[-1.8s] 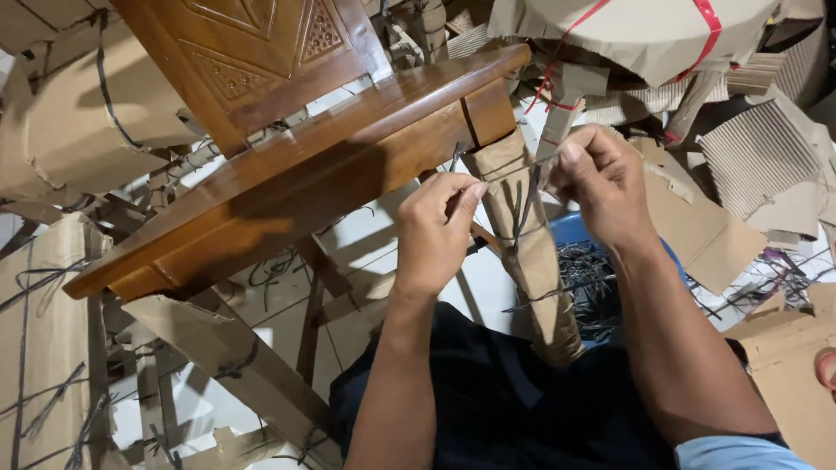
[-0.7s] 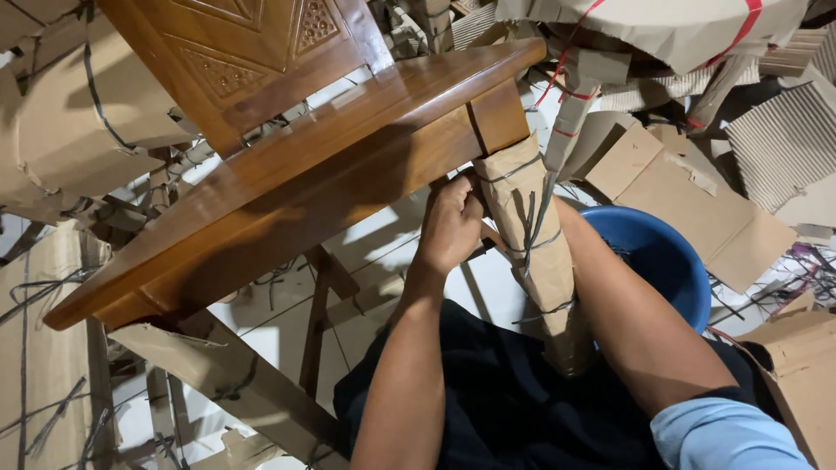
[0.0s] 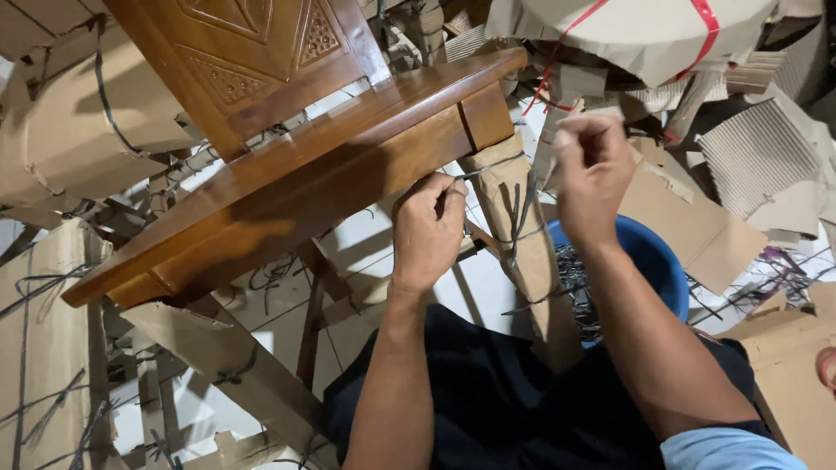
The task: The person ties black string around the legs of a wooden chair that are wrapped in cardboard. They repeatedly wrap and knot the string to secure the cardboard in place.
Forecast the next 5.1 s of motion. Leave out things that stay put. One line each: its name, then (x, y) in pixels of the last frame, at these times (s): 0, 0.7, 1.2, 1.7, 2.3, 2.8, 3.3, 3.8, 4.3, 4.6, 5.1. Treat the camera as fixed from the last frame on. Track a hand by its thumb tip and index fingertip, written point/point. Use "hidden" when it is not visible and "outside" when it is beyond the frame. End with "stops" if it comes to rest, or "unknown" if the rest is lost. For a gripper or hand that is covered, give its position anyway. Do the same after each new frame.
piece of black string: (494, 164) (485, 173) (511, 166) (515, 163) (530, 149) (508, 149) (513, 153) (491, 150) (507, 177) (507, 176) (497, 172)
left hand: (455, 189)/(464, 198) (491, 195)/(474, 172) (495, 175)/(464, 168) (505, 173)/(477, 160) (514, 163)/(525, 143) (518, 161)/(522, 166) (509, 154)/(511, 163) (487, 162)/(465, 144) (502, 191)/(496, 181) (505, 181)/(499, 182) (479, 191)/(474, 199)
right hand: (564, 133)/(566, 124) (499, 167)/(483, 173) (545, 127)/(523, 158) (547, 124)/(530, 154) (527, 159)/(536, 155) (512, 164)/(512, 127) (524, 167)/(522, 138) (516, 168)/(508, 163) (515, 163)/(516, 174) (513, 161)/(514, 172) (513, 152)/(526, 153)

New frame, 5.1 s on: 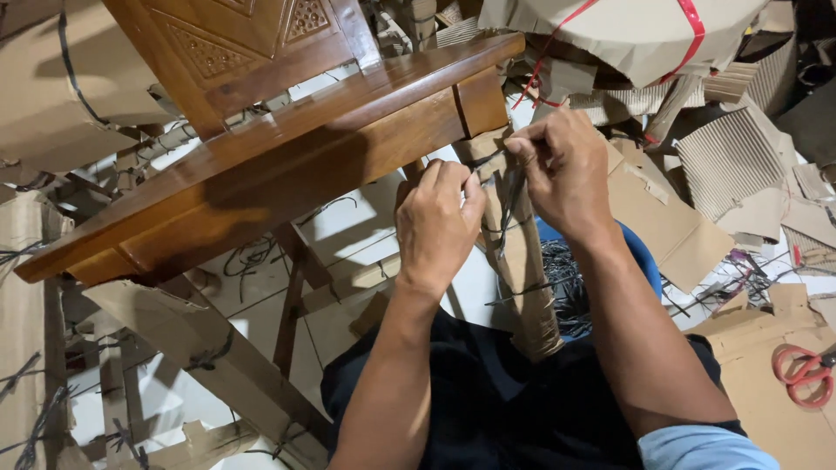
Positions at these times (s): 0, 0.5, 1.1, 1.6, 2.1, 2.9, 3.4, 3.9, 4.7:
piece of black string: (490, 159) (484, 163) (493, 159) (496, 154) (512, 148) (501, 151) (474, 143) (475, 140) (477, 153)
left hand: (471, 178)/(466, 185) (466, 187)/(471, 202) (465, 179)/(474, 181) (463, 145)/(477, 170) (503, 165)/(494, 153) (494, 152)/(490, 159) (479, 148)/(465, 133) (489, 170)/(465, 143) (468, 163)/(451, 144)
right hand: (506, 140)/(519, 143) (514, 135)/(515, 161) (534, 126)/(530, 150) (536, 103)/(528, 130) (531, 132)/(531, 161) (513, 144)/(512, 154) (489, 158)/(487, 147) (497, 150)/(488, 145) (490, 164)/(488, 168)

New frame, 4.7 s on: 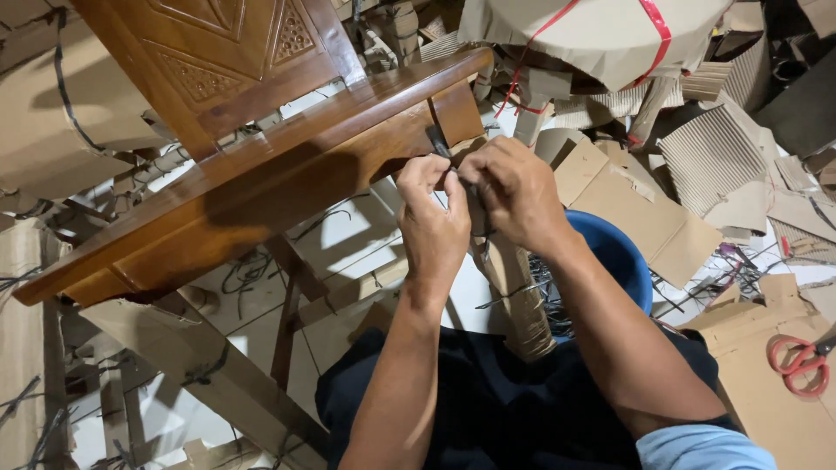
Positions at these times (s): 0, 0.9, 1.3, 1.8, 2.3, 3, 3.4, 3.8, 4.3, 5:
carved wooden chair with cardboard-wrapped legs: (283, 191) (283, 191) (283, 191) (283, 191) (288, 189) (289, 180) (297, 154) (307, 157) (321, 149) (327, 148)
piece of black string: (452, 162) (458, 161) (466, 163) (468, 168) (477, 169) stops
left hand: (447, 172)/(429, 155) (459, 174)/(460, 167) (435, 179)/(442, 180) (431, 193)/(436, 197) (401, 249)/(399, 248) (200, 363)/(197, 357) (213, 346)/(200, 344) (215, 357)/(206, 359) (233, 334)/(202, 337) (257, 325)/(259, 340)
right hand: (468, 172)/(467, 176) (467, 165)/(470, 167) (493, 145)/(496, 156) (505, 152)/(513, 165) (500, 205)/(485, 192) (504, 210)/(483, 210) (509, 210)/(490, 204) (489, 202)/(489, 203) (488, 155)/(502, 191) (530, 151)/(512, 171)

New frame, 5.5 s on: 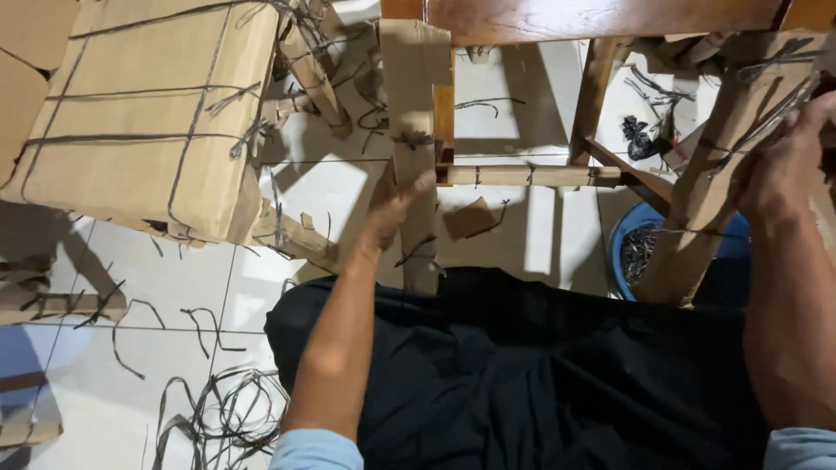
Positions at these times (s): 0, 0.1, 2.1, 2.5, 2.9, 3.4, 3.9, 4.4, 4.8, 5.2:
piece of black string: hidden hidden hidden hidden (731, 292) (802, 216) (557, 151) (437, 114) (446, 99) (437, 92)
right hand: (830, 93)/(742, 62) (823, 96)/(752, 61) (732, 265)/(721, 265) (688, 314)/(695, 320) (731, 294)/(724, 289) (798, 205)/(789, 216) (565, 175)/(567, 103) (478, 108)/(471, 130) (464, 98)/(460, 110) (451, 108)/(460, 126)

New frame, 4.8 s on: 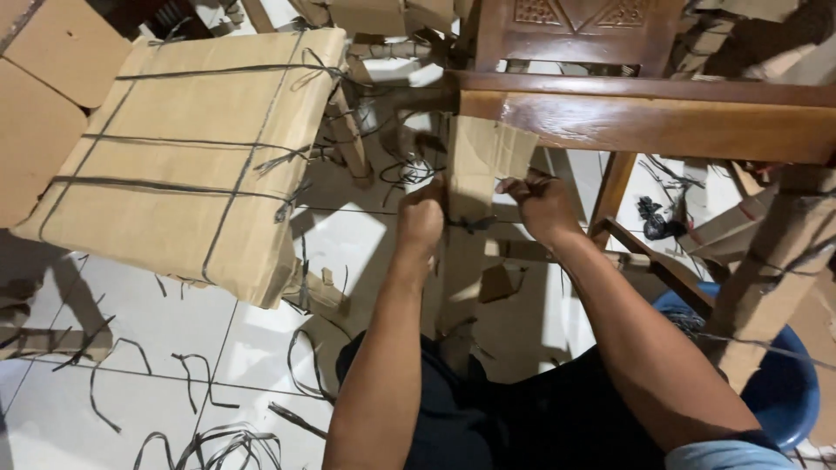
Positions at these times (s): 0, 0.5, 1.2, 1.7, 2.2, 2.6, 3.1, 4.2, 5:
piece of black string: (499, 185) (496, 182) (506, 170) (495, 168) (500, 167) (489, 168) (495, 163) (480, 155) (489, 164)
left hand: (447, 175)/(451, 188) (424, 158)/(436, 168) (421, 131)/(432, 141) (419, 135)/(435, 149) (461, 144)/(461, 158) (457, 154)/(460, 168) (485, 151)/(489, 136) (482, 149)/(482, 173) (475, 161)/(478, 151)
right hand: (512, 182)/(505, 192) (510, 199)/(518, 217) (516, 161)/(512, 180) (504, 156)/(500, 170) (517, 157)/(514, 168) (499, 150)/(498, 160) (514, 161)/(497, 172) (519, 143)/(508, 117) (493, 169)/(498, 182)

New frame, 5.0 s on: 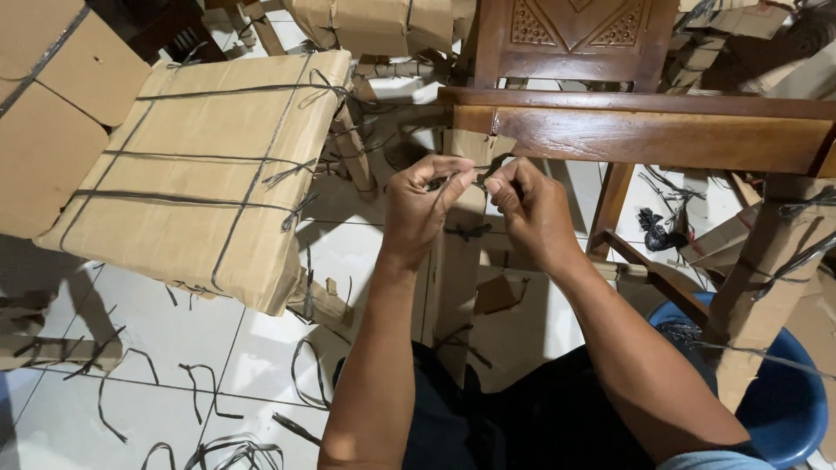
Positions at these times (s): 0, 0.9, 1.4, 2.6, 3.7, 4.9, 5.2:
piece of black string: (486, 174) (472, 179) (472, 164) (476, 178) (504, 179) (495, 157) (499, 157)
left hand: (472, 171)/(475, 161) (462, 162)/(456, 153) (469, 167)/(453, 170) (484, 158)/(482, 176) (495, 150)/(491, 141) (467, 153)/(465, 138) (496, 156)/(498, 154)
right hand: (491, 179)/(496, 191) (480, 164)/(468, 134) (512, 154)/(502, 172) (505, 181)/(495, 193) (542, 176)/(535, 196) (488, 165)/(489, 171) (487, 174)/(490, 177)

